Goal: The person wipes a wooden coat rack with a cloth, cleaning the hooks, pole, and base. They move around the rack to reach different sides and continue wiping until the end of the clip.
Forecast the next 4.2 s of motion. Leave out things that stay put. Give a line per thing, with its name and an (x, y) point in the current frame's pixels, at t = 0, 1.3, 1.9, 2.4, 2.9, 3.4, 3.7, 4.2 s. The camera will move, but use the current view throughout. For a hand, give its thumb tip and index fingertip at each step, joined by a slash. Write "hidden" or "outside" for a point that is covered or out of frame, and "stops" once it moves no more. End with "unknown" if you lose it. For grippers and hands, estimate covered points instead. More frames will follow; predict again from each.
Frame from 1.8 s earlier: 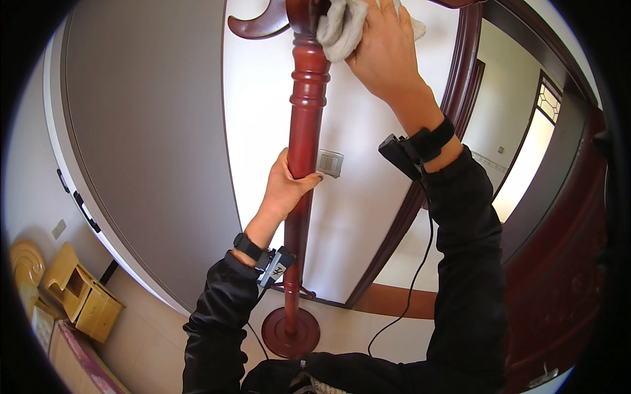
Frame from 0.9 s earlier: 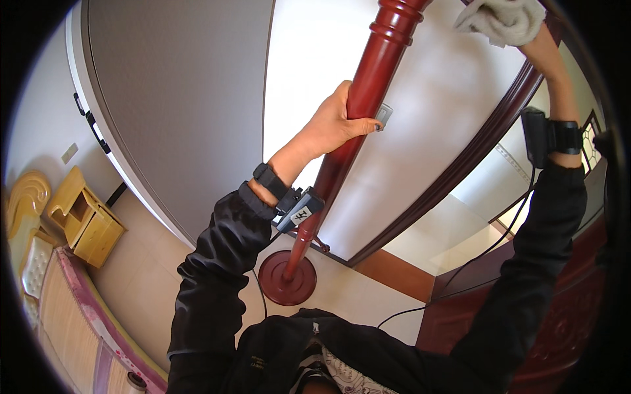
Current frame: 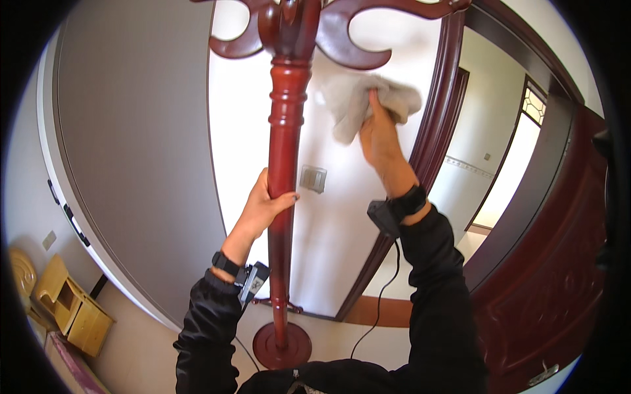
light grey cloth: (365, 100) (365, 5) (439, 22) (447, 23) (461, 9) (454, 17) (436, 14) (406, 53)
left hand: (298, 193)/(289, 171) (291, 198)/(278, 171) (286, 199)/(273, 172) (288, 196)/(274, 169) (291, 194)/(279, 171) stops
right hand: (374, 82)/(366, 72) outside (468, 3)/outside outside outside outside outside (395, 31)/(391, 25)

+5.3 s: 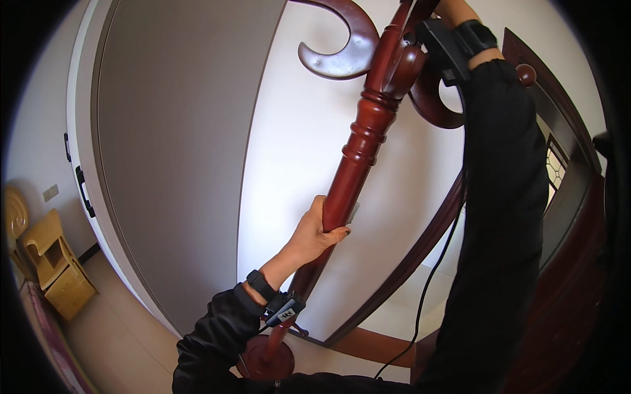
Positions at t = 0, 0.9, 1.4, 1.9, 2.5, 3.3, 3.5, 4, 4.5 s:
light grey cloth: hidden (423, 48) (422, 65) (410, 79) (449, 102) (407, 30) (410, 1) outside hidden
right hand: (412, 8)/outside (421, 18)/outside (428, 27)/(431, 4) (403, 69)/(420, 33) (442, 57)/(430, 44) (403, 26)/(429, 1) (400, 6)/outside unknown

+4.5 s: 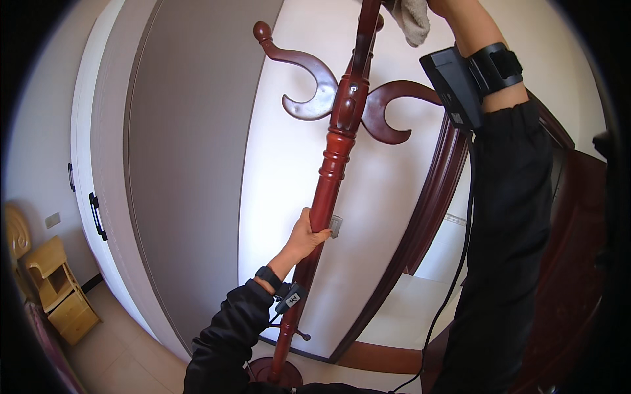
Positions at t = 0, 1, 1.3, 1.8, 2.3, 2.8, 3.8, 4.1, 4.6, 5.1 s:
light grey cloth: (411, 18) (386, 14) (416, 10) (370, 57) (354, 87) (349, 120) (312, 194) (341, 194) (344, 165) (350, 157)
right hand: outside outside outside outside (339, 89)/(345, 78) (339, 110)/(357, 85) (309, 195)/(337, 167) (342, 185)/(320, 189) (348, 167)/(336, 157) (343, 144)/(330, 134)

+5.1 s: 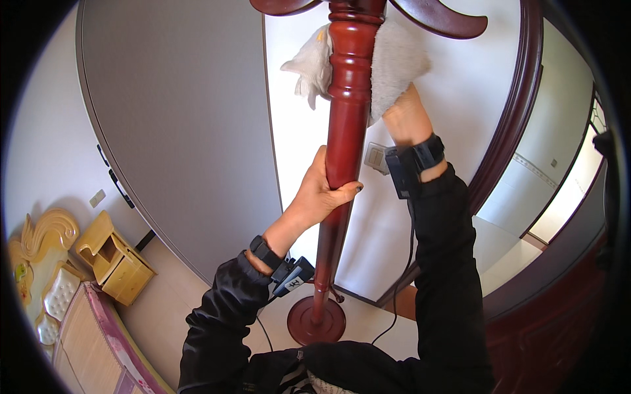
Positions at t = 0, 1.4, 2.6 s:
light grey cloth: (385, 64) (371, 164) (289, 16)
left hand: (361, 186)/(348, 153) (322, 224)/(311, 184) outside
right hand: (368, 44)/(348, 33) (363, 165)/(360, 142) (318, 147)/(340, 128)

